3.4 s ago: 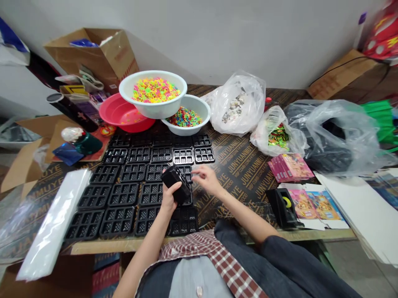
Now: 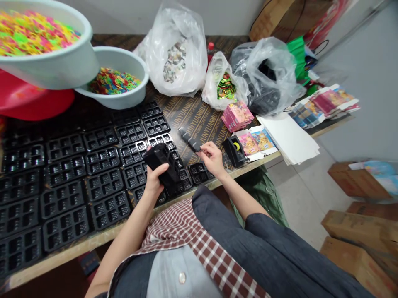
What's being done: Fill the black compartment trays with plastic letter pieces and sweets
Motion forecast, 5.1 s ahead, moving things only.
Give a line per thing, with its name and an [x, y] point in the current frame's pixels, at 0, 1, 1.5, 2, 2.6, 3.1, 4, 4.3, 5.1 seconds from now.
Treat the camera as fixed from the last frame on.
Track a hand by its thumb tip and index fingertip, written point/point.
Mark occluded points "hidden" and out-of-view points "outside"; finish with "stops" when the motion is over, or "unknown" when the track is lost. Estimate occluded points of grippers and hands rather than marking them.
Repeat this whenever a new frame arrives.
stack of black trays: [162, 164] [181, 160] [183, 157] [173, 152] [146, 149] [141, 148] [132, 146] [128, 147] [160, 147]
black compartment tray: [190, 141] [192, 151] stops
black compartment tray: hidden hidden hidden hidden hidden [173, 108] [174, 120] stops
left hand: [168, 163]/[155, 145] [186, 152]/[179, 146] [190, 150]/[183, 142] [177, 146]/[165, 135] [152, 141]/[143, 138] unknown
right hand: [194, 152]/[193, 154] [229, 169]/[228, 171] [209, 167]/[210, 162] [178, 155]/[179, 155] [180, 140]/[178, 139] [178, 119]/[175, 119] [173, 111]/[172, 113] [172, 107]/[170, 108] [178, 138]/[179, 141]

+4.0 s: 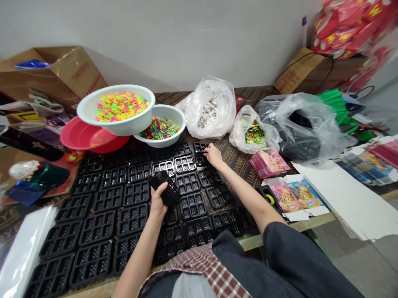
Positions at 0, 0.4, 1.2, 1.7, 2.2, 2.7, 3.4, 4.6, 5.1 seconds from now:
stack of black trays: [165, 188] [163, 188] [191, 194] [189, 197] [207, 201] [191, 196] [185, 192] [107, 218] outside
black compartment tray: hidden hidden [204, 182] [238, 183] [239, 194] stops
black compartment tray: hidden hidden hidden hidden hidden hidden [225, 148] [225, 159] [225, 159]
left hand: [167, 181]/[161, 176] [166, 182]/[160, 178] [196, 191]/[186, 176] [195, 193]/[186, 180] [212, 198]/[200, 179] [198, 191]/[184, 175] [192, 186]/[180, 174] [71, 235]/[99, 205] outside
right hand: [203, 153]/[202, 154] [202, 148]/[200, 148] [208, 186]/[209, 188] [241, 193]/[239, 193] [213, 208]/[213, 201] [236, 175]/[231, 175] [224, 161]/[221, 161] [207, 156]/[218, 149] unknown

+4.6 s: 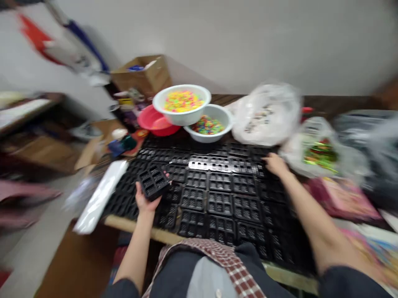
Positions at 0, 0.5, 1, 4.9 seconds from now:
stack of black trays: [154, 181] [71, 200] [75, 192] [77, 191]
left hand: [134, 181]/[151, 170] [62, 199]/[63, 196] [86, 189]/[82, 184] [186, 88]/[185, 91]

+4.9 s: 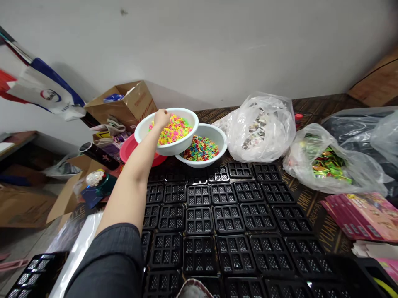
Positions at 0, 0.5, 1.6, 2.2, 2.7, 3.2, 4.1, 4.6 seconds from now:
handful of colorful plastic pieces: [163, 126] [162, 143] [230, 263] [228, 271] [265, 275] [282, 293] [263, 270] [261, 273]
pink plastic piece: hidden hidden outside outside outside [351, 296] stops
yellow plastic piece: hidden hidden hidden hidden hidden [304, 295] [318, 248] [318, 248]
left hand: [170, 112]/[170, 116] [158, 126]/[161, 130] [229, 245]/[236, 242] [224, 251]/[228, 242] [267, 266]/[272, 252] [282, 283]/[292, 273] [265, 259]/[272, 248] [264, 261]/[271, 250]

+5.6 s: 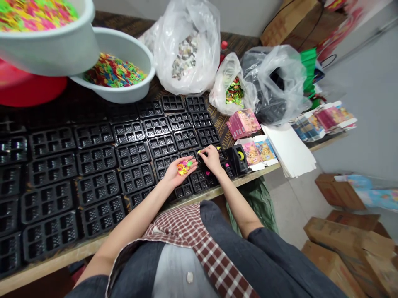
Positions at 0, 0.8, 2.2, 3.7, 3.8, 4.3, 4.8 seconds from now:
handful of colorful plastic pieces: [185, 166] [181, 157] [166, 157] [177, 155] [177, 155] [170, 155] [172, 155]
left hand: [185, 159]/[192, 155] [182, 150]/[185, 145] [169, 148]/[168, 148] [176, 146]/[181, 142] [176, 147]/[181, 142] [171, 145]/[176, 141] [172, 146]/[175, 143]
right hand: [201, 152]/[201, 155] [216, 129]/[213, 130] [207, 132]/[206, 131] [182, 146]/[179, 146] [182, 145]/[179, 146] [177, 147]/[175, 148] [176, 148]/[172, 148]

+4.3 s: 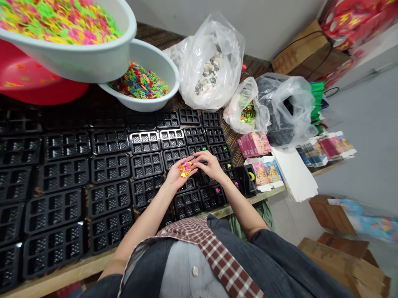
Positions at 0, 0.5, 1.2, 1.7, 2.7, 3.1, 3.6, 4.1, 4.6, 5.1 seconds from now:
handful of colorful plastic pieces: [185, 170] [187, 170] [180, 163] [181, 166] [185, 171] [183, 170] [181, 168] [180, 166] [179, 166] [176, 166]
pink plastic piece: hidden hidden hidden [185, 160] [196, 162] [195, 165] [219, 125] [220, 132] stops
left hand: [186, 159]/[192, 155] [187, 160]/[192, 158] [178, 156]/[182, 154] [180, 156]/[187, 150] [195, 163]/[191, 162] [192, 162]/[187, 162] [187, 157]/[184, 158] [185, 156]/[182, 158] [183, 155]/[181, 156] [177, 152]/[180, 154]
right hand: [193, 163]/[191, 163] [192, 163]/[188, 163] [197, 132]/[196, 127] [188, 159]/[184, 158] [193, 161]/[192, 161] [194, 163]/[194, 162] [217, 123]/[216, 122] [195, 121]/[194, 118] [200, 122]/[203, 113] [191, 135]/[189, 133]

